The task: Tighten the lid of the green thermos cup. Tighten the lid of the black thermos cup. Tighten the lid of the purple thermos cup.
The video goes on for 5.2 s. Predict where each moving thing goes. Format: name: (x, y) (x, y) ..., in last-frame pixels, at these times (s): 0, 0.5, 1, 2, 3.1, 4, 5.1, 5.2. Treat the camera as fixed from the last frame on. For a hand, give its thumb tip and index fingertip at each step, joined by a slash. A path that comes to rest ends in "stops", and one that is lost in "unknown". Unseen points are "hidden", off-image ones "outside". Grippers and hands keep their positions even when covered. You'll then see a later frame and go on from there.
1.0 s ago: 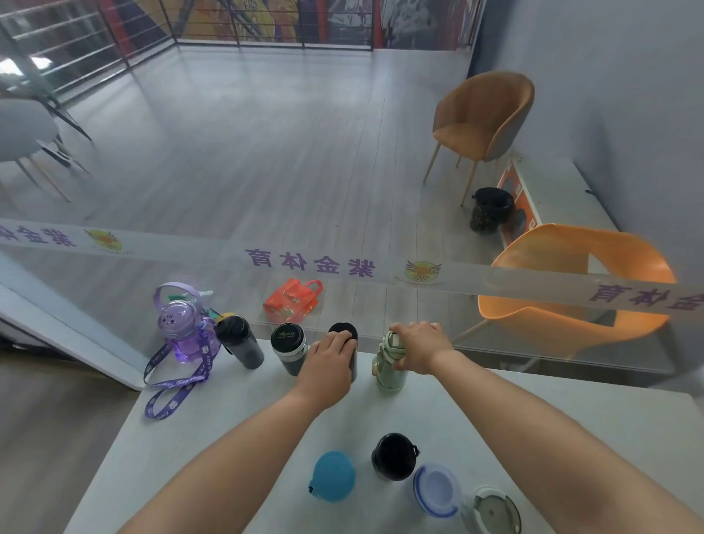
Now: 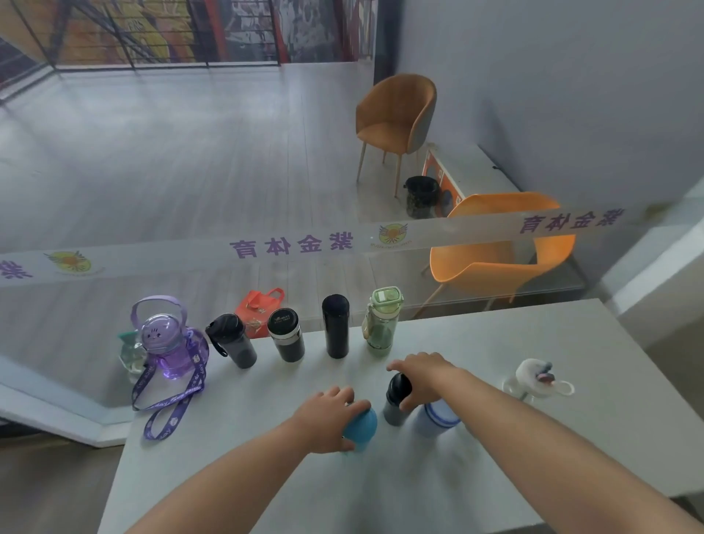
blue plastic bottle: (360, 427) (375, 402) (432, 356) (443, 318) (436, 323) stops
dark tumbler with black flip lid: (397, 399) (412, 373) (465, 344) (477, 317) (483, 312) stops
lavender cup with blue-rimmed lid: (437, 418) (437, 418) (437, 418) (437, 418) (437, 418) (449, 395) (548, 325) (547, 320)
pale cup with grey metallic lid: (486, 418) (486, 418) (486, 418) (486, 418) (486, 418) (482, 395) (582, 320) (582, 320)
left hand: (354, 449)/(368, 405) (379, 415)/(382, 376) (435, 362)/(435, 331) (452, 323)/(450, 295) (474, 355)/(462, 345) (465, 409)/(460, 365) (562, 331)/(557, 300) (561, 326)/(555, 297)
right hand: (399, 409)/(389, 368) (418, 380)/(412, 352) (474, 345)/(463, 321) (487, 314)/(477, 292) (499, 320)/(501, 330) (505, 415)/(480, 378) (596, 328)/(580, 303) (596, 327)/(580, 303)

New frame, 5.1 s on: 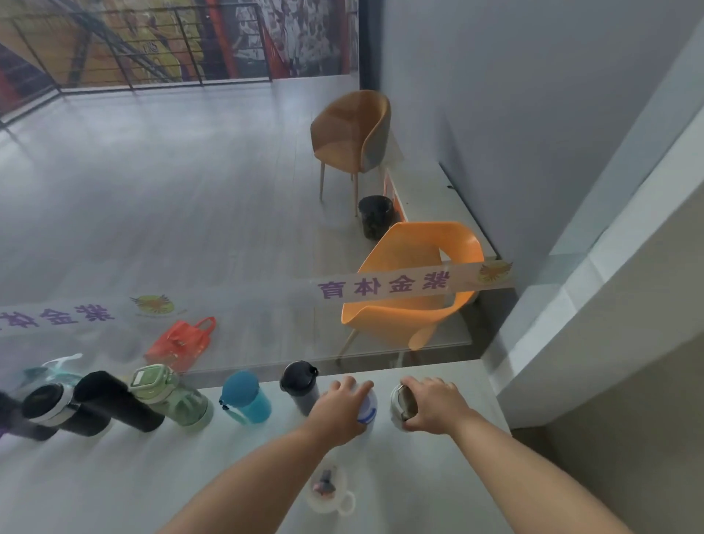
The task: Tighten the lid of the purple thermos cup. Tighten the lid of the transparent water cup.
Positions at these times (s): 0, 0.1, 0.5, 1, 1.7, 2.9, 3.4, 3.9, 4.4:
lavender cup with blue-rimmed lid: (364, 408) (368, 401) (373, 381) (372, 381) (365, 380) stops
pale cup with grey metallic lid: (404, 405) (407, 403) (408, 387) (409, 378) (415, 376) (415, 376) (428, 378) stops
white bottle with ring loop: (326, 488) (326, 488) (326, 488) (326, 488) (330, 482) (469, 431) (473, 386) (472, 381) (472, 380)
left hand: (364, 423)/(370, 381) (368, 415)/(373, 375) (372, 393)/(374, 354) (376, 399)/(374, 351) (335, 485)/(332, 437) (441, 426)/(447, 398) (430, 394)/(434, 362) (434, 393)/(438, 360) (435, 397)/(436, 358)
right hand: (400, 423)/(403, 383) (406, 420)/(407, 382) (407, 403)/(407, 365) (407, 393)/(408, 355) (421, 413)/(424, 422) (505, 455)/(501, 459) (503, 398)/(501, 400) (501, 391)/(498, 394) (500, 388)/(496, 390)

